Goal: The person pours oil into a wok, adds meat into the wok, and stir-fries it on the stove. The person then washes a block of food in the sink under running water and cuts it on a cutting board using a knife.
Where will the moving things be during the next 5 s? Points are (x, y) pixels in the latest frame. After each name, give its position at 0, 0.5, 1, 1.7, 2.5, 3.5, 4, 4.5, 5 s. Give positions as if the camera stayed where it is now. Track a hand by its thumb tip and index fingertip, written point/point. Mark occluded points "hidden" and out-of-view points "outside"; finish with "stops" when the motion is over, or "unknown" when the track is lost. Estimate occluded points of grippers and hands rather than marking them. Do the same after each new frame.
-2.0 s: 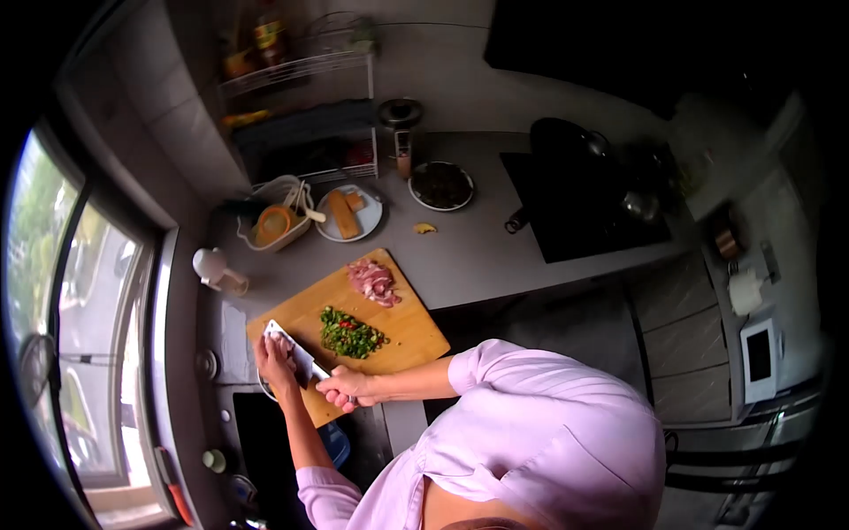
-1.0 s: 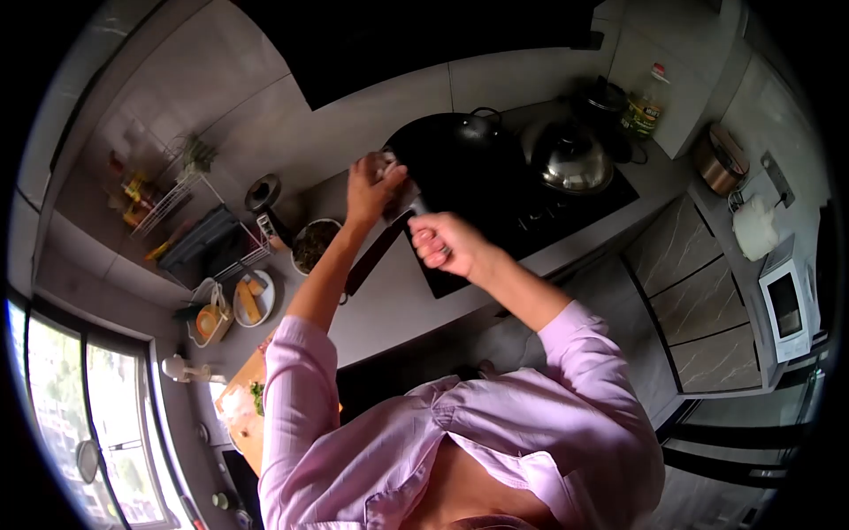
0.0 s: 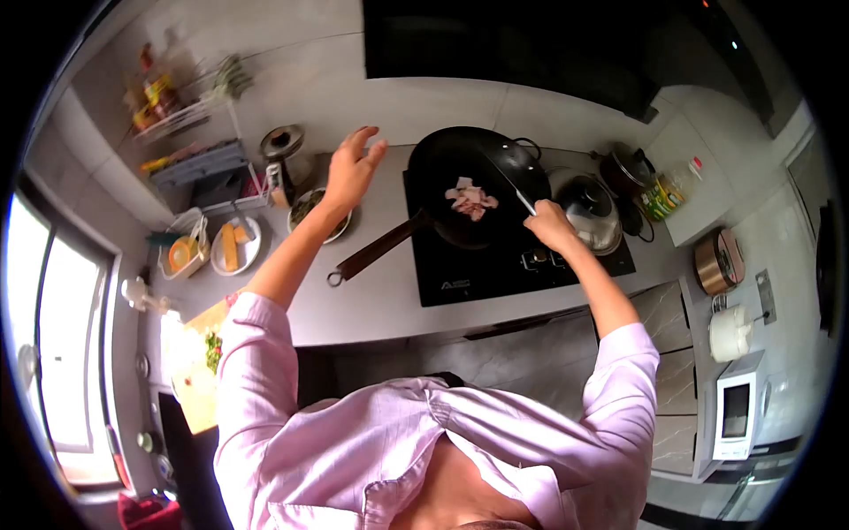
steel cleaver: (509, 182) (283, 279) (210, 380) (207, 384) stops
left hand: (383, 143)/(374, 129) (241, 371)/(244, 367) (179, 383)/(177, 386) (166, 404)/(169, 403) (218, 329)/(226, 331) (391, 248)/(386, 247) (188, 474)/(196, 473) (167, 523)/(172, 522) (171, 528)/(177, 525)
right hand: (529, 221)/(538, 221) (312, 339)/(316, 338) (222, 410)/(227, 406) (211, 418)/(224, 428) (327, 387)/(330, 390) (409, 369)/(408, 372) (331, 396)/(333, 398) (245, 284)/(246, 278) (249, 233)/(253, 222)

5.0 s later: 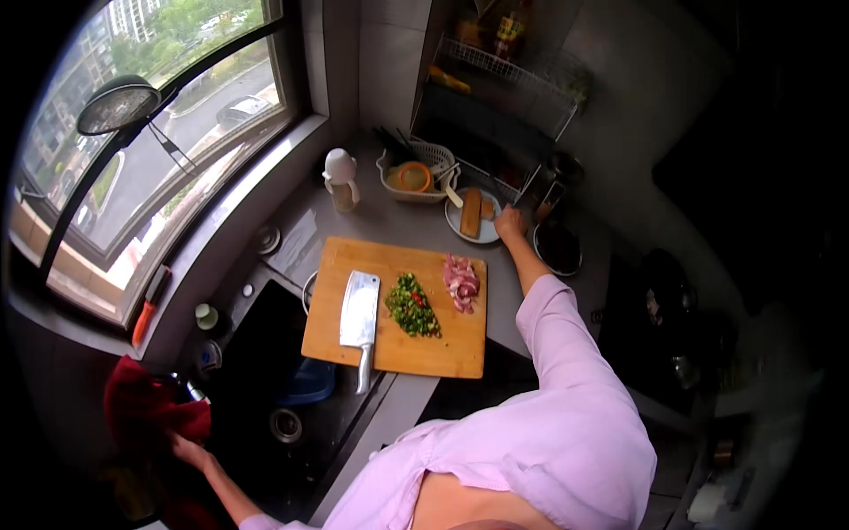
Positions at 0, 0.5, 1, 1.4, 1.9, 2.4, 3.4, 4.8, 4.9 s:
long metal spatula: hidden (499, 176) (527, 224) (588, 310) (685, 353) (679, 341) stops
left hand: (166, 426)/(173, 423) (193, 430)/(173, 430) (251, 398)/(231, 393) (344, 366)/(334, 350) (536, 350)/(540, 341) (596, 331)/(597, 316) (596, 324)/(595, 315) (588, 332)/(593, 317) (588, 332)/(593, 316)
right hand: (500, 217)/(506, 211) (496, 199)/(496, 207) (521, 315)/(519, 320) (588, 379)/(587, 356) (671, 397)/(679, 383) (679, 365)/(680, 358) (678, 374)/(679, 366) (675, 364)/(675, 360) (680, 363)/(681, 357)

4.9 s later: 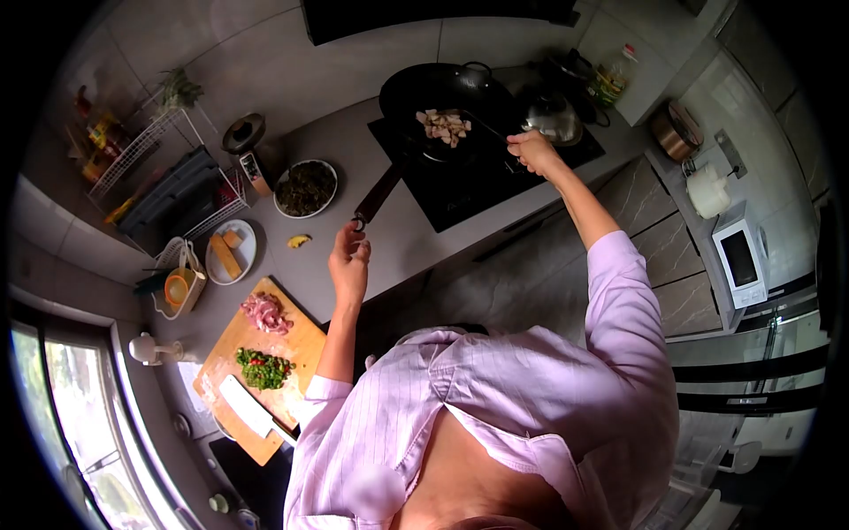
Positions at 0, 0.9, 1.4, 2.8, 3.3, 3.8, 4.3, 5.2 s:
long metal spatula: (486, 127) (481, 140) (488, 137) (494, 131) (487, 122) (490, 114) (497, 113) (480, 139)
right hand: (509, 146)/(507, 138) (512, 166)/(508, 163) (524, 159)/(521, 151) (523, 153)/(521, 145) (510, 143)/(510, 135) (520, 144)/(515, 134) (525, 148)/(523, 138) (511, 164)/(511, 154)

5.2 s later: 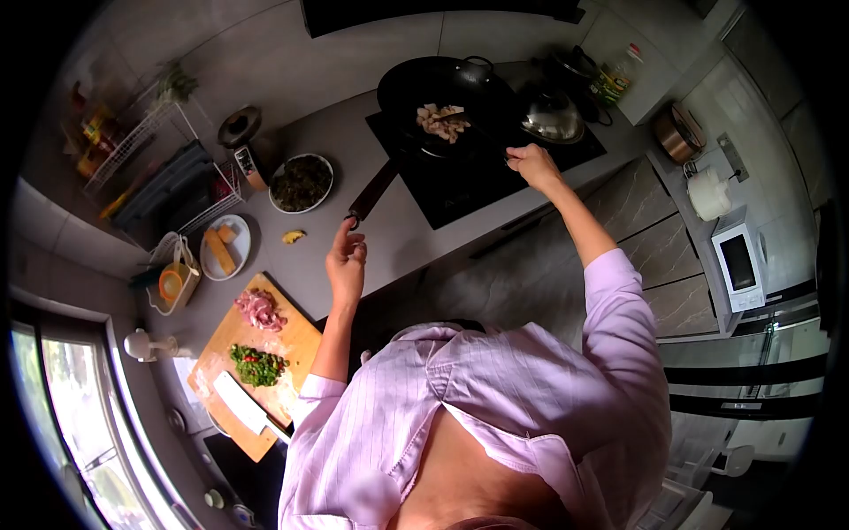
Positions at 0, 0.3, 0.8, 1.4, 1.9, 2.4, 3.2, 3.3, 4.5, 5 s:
long metal spatula: (479, 135) (468, 131) (485, 140) (486, 131) (482, 126) (474, 111) (475, 110) (488, 115) (475, 79) (473, 105)
left hand: (361, 247)/(353, 220) (360, 248)/(353, 220) (360, 248)/(353, 219) (357, 248)/(353, 221) (354, 248)/(353, 221) (350, 236)/(351, 218) (366, 212)/(361, 193) stops
right hand: (511, 161)/(511, 152) (496, 157)/(497, 147) (520, 168)/(518, 159) (513, 159)/(514, 153) (521, 150)/(518, 150) (519, 79)/(501, 91) (497, 81)/(496, 93) (512, 77)/(513, 90) (507, 75)/(502, 79) (498, 120)/(489, 121)

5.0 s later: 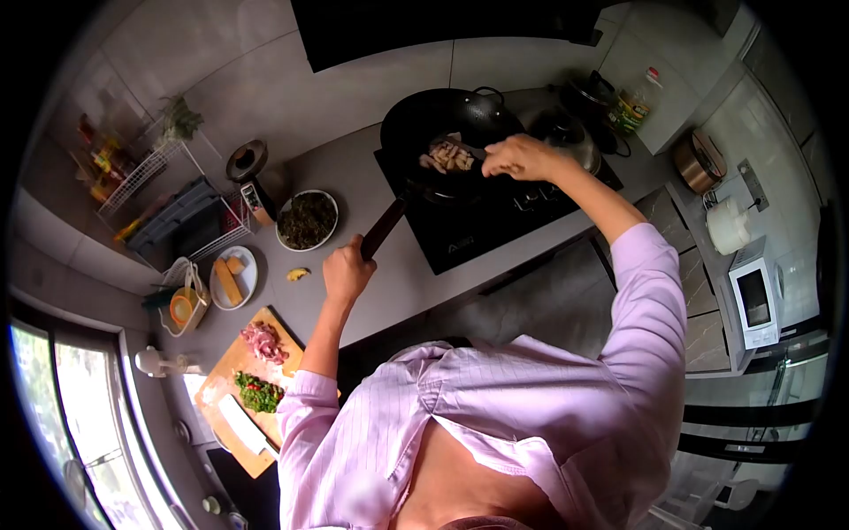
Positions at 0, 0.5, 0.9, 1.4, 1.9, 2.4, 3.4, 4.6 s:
long metal spatula: (474, 151) (476, 157) (474, 175) (475, 165) (470, 173) (466, 185) (459, 166) (495, 144)
right hand: (501, 167)/(491, 169) (494, 175)/(488, 177) (494, 201)/(489, 203) (497, 190)/(487, 189) (491, 194)/(483, 192) (498, 222)/(488, 221) (476, 193)/(469, 193) (522, 128)/(518, 130)

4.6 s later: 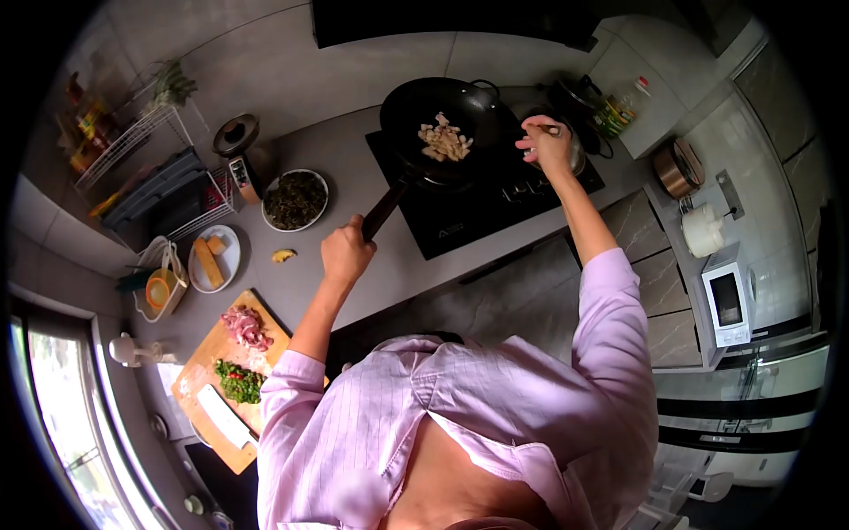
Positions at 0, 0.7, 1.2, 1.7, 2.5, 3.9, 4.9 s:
long metal spatula: (500, 135) (478, 151) (479, 148) (472, 134) (463, 160) (477, 153) (459, 150)
right hand: (529, 122)/(523, 124) (499, 176)/(496, 175) (500, 172)/(497, 171) (488, 157)/(481, 154) (493, 191)/(483, 188) (500, 183)/(493, 179) (476, 180)/(466, 175)

